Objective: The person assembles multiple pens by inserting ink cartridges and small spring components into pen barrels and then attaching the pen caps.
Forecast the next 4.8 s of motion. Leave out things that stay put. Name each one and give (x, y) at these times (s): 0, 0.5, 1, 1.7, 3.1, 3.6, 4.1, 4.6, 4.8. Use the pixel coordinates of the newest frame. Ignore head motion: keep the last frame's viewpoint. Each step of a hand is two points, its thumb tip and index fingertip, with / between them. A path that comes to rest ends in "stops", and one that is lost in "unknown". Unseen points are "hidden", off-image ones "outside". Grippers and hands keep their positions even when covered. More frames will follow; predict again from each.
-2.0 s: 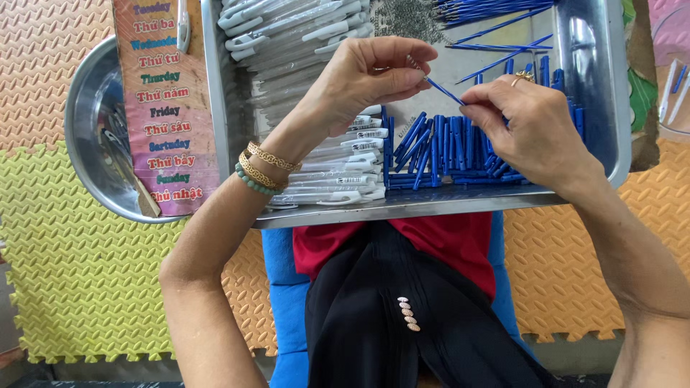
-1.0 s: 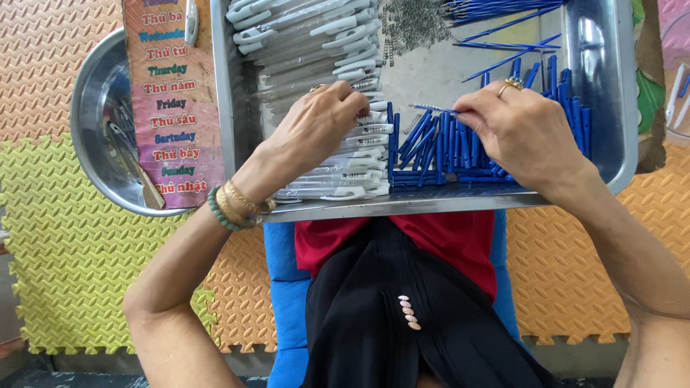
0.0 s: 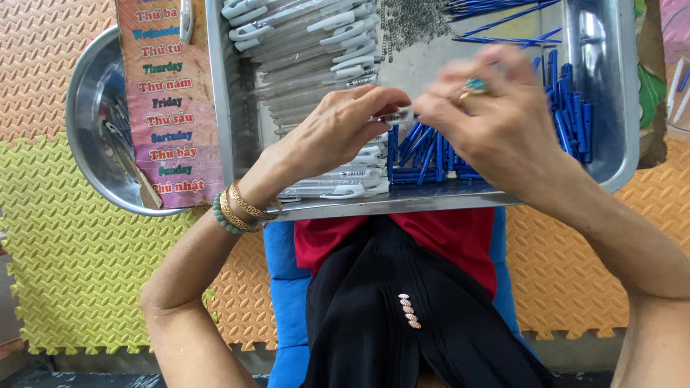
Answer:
clear pen barrel with white clip: (372, 120) (359, 85) (384, 87) (412, 110) (406, 99) stops
blue plastic pen plunger: hidden hidden (467, 89) (507, 54) (499, 51) (494, 59) (487, 63) (474, 71) (472, 71)
left hand: (386, 125)/(406, 103) (365, 91)/(375, 63) (388, 88)/(411, 57) (427, 121)/(447, 81) (406, 107)/(436, 81) stops
right hand: (424, 91)/(421, 104) (437, 140)/(423, 137) (465, 118)/(465, 54) (506, 34)/(533, 7) (508, 29)/(511, 26) (496, 41)/(514, 55) (490, 49)/(502, 50) (478, 58)/(484, 49) (481, 56)/(505, 50)

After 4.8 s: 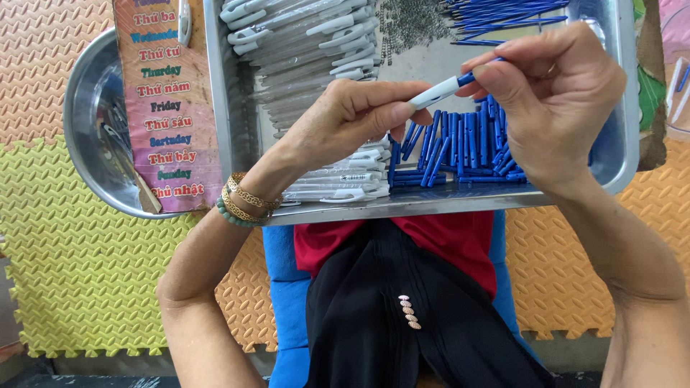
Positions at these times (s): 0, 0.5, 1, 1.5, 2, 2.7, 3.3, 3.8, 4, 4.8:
clear pen barrel with white clip: (410, 105) (411, 107) (411, 109) (413, 115) (416, 114) (407, 95) (229, 34) hidden hidden hidden
blue plastic pen plunger: (472, 75) (462, 85) (460, 91) (459, 100) (461, 101) (446, 71) hidden hidden hidden hidden
left hand: (409, 112)/(438, 86) (407, 115)/(436, 91) (408, 115)/(437, 98) (414, 129)/(438, 106) (416, 126)/(440, 107) (404, 99)/(429, 89) (255, 54)/(250, 17) (109, 115)/(90, 101) (171, 57)/(165, 27) (398, 106)/(390, 107)
right hand: (481, 61)/(505, 55) (462, 89)/(464, 77) (462, 88)/(458, 75) (461, 107)/(453, 94) (461, 102)/(464, 98) (454, 96)/(456, 61) (497, 76)/(504, 35) (509, 60)/(503, 39) (494, 65)/(490, 46) (505, 38)/(500, 39)

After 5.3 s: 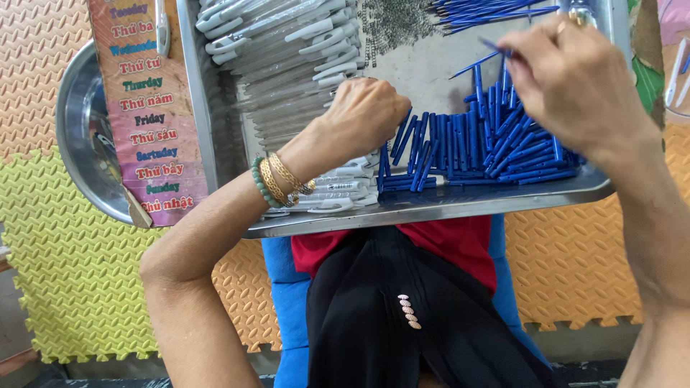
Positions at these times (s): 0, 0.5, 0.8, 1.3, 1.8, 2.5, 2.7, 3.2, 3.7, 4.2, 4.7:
thin blue ink refill: (507, 53) (487, 107) (472, 115) (476, 122) (484, 129) (487, 131) (480, 133) (427, 172) (376, 230) (358, 241) (329, 281)
small metal spring: hidden hidden (428, 80) (431, 86) (434, 86) (442, 96) (437, 102) (436, 128) (386, 181) (368, 193) hidden
left hand: (376, 102)/(378, 123) (412, 71)/(418, 66) (424, 63)/(432, 43) (430, 71)/(432, 51) (430, 74)/(434, 52) (435, 87)/(436, 70) (427, 94)/(427, 77) (362, 204)/(358, 182) (337, 196)/(332, 190) (335, 202)/(332, 194) (341, 207)/(340, 197)
right hand: (511, 62)/(510, 37) (483, 119)/(478, 94) (468, 122)/(463, 103) (468, 124)/(466, 106) (474, 131)/(471, 109) (471, 128)/(469, 106) (468, 128)/(461, 106) (468, 145)/(454, 127) (442, 178)/(401, 173) (429, 186)/(391, 185) (428, 192)/(393, 189)

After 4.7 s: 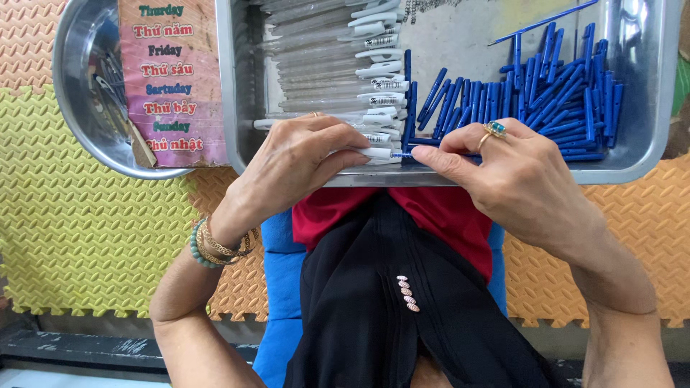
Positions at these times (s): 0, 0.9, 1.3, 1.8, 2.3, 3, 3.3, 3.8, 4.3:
thin blue ink refill: (415, 155) (423, 65) (349, 102) hidden hidden hidden hidden hidden hidden
clear pen barrel with white clip: (345, 153) (372, 89) (357, 75) (368, 84) (382, 96) (386, 106) (388, 102) (391, 103) (394, 106)
blue plastic pen plunger: (431, 94) (431, 94) (429, 104) (486, 68) (478, 75) (497, 66) (496, 62) (489, 68) (489, 74)
left hand: (366, 155)/(365, 146) (387, 99)/(384, 80) (365, 71)/(362, 43) (385, 92)/(402, 57) (395, 93)/(421, 76) (413, 117)/(428, 87) stops
right hand: (455, 153)/(421, 144) (538, 141)/(619, 36) (445, 92)/(433, 89) (494, 68)/(488, 53) (489, 73)/(482, 56) (498, 51)/(519, 41) (497, 53)/(521, 36) (483, 62)/(531, 44) (486, 77)/(528, 53)

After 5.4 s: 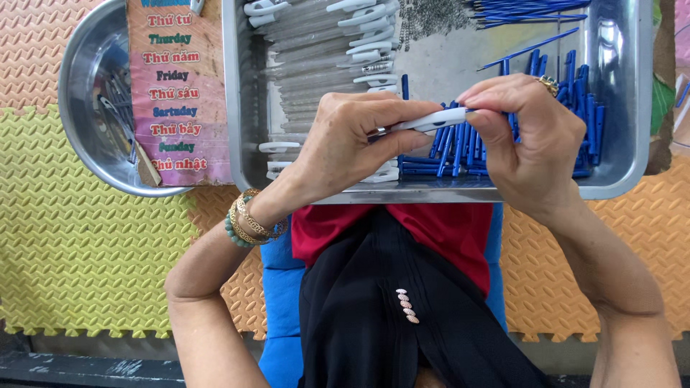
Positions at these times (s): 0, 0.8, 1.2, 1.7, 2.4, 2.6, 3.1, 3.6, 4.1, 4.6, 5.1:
clear pen barrel with white clip: (410, 126) (191, 44) hidden hidden hidden hidden hidden hidden hidden hidden hidden
thin blue ink refill: (528, 50) (528, 50) (521, 54) (514, 58) (497, 83) (499, 80) (498, 84) (489, 85) (419, 158) hidden hidden
small metal spring: hidden hidden hidden hidden (467, 20) (470, 52) (477, 58) (478, 70) (393, 158) hidden hidden
clear pen barrel with white clip: hidden hidden hidden hidden hidden hidden hidden hidden (344, 158) (347, 150) (340, 93)
left hand: (428, 136)/(439, 108) (216, 58)/(235, 39) (146, 62)/(91, 17) (445, 14)/(436, 27) (463, 10)/outside (469, 22)/(484, 6) (474, 30)/(491, 13) (476, 62)/(485, 30) (362, 167)/(361, 149) (372, 156)/(366, 147) (347, 85)/(352, 63)
right hand: (477, 111)/(477, 105) (530, 74)/(546, 13) (512, 73)/(518, 52) (521, 56)/(517, 53) (496, 87)/(496, 67) (498, 86)/(498, 64) (495, 87)/(497, 69) (487, 84)/(487, 62) (445, 153)/(416, 149) (386, 143)/(378, 147) (427, 135)/(417, 118)

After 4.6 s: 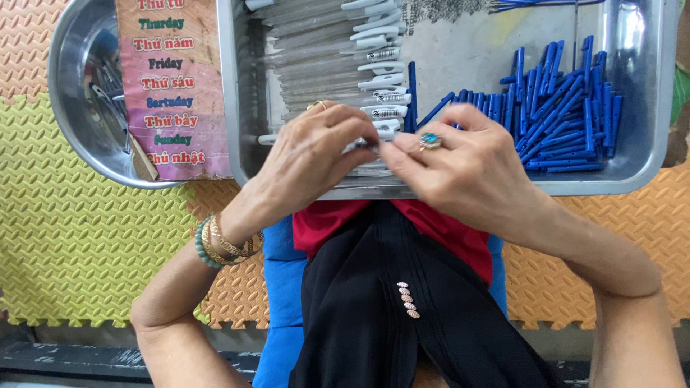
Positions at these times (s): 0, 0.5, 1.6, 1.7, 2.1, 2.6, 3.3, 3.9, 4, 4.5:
clear pen barrel with white clip: (354, 143) (348, 84) (421, 116) (422, 115) (431, 121) (432, 114) (429, 110) stops
blue plastic pen plunger: (434, 111) (431, 114) (524, 45) (521, 50) (522, 62) (529, 69) (527, 65) (515, 69) (502, 76) (492, 76)
left hand: (380, 150)/(373, 140) (356, 75)/(361, 50) (433, 102)/(462, 93) (433, 100)/(463, 91) (442, 107)/(473, 92) (444, 127)/(472, 96) (442, 104)/(471, 100) (436, 107)/(462, 99) (439, 108)/(467, 100) (441, 106)/(470, 93)
right hand: (396, 137)/(387, 141) (436, 126)/(426, 108) (532, 28)/(547, 4) (524, 39)/(539, 14) (521, 53)/(541, 31) (517, 51)/(555, 48) (530, 44)/(539, 47) (519, 56)/(525, 49) (496, 68)/(501, 62) (490, 86)/(497, 69)

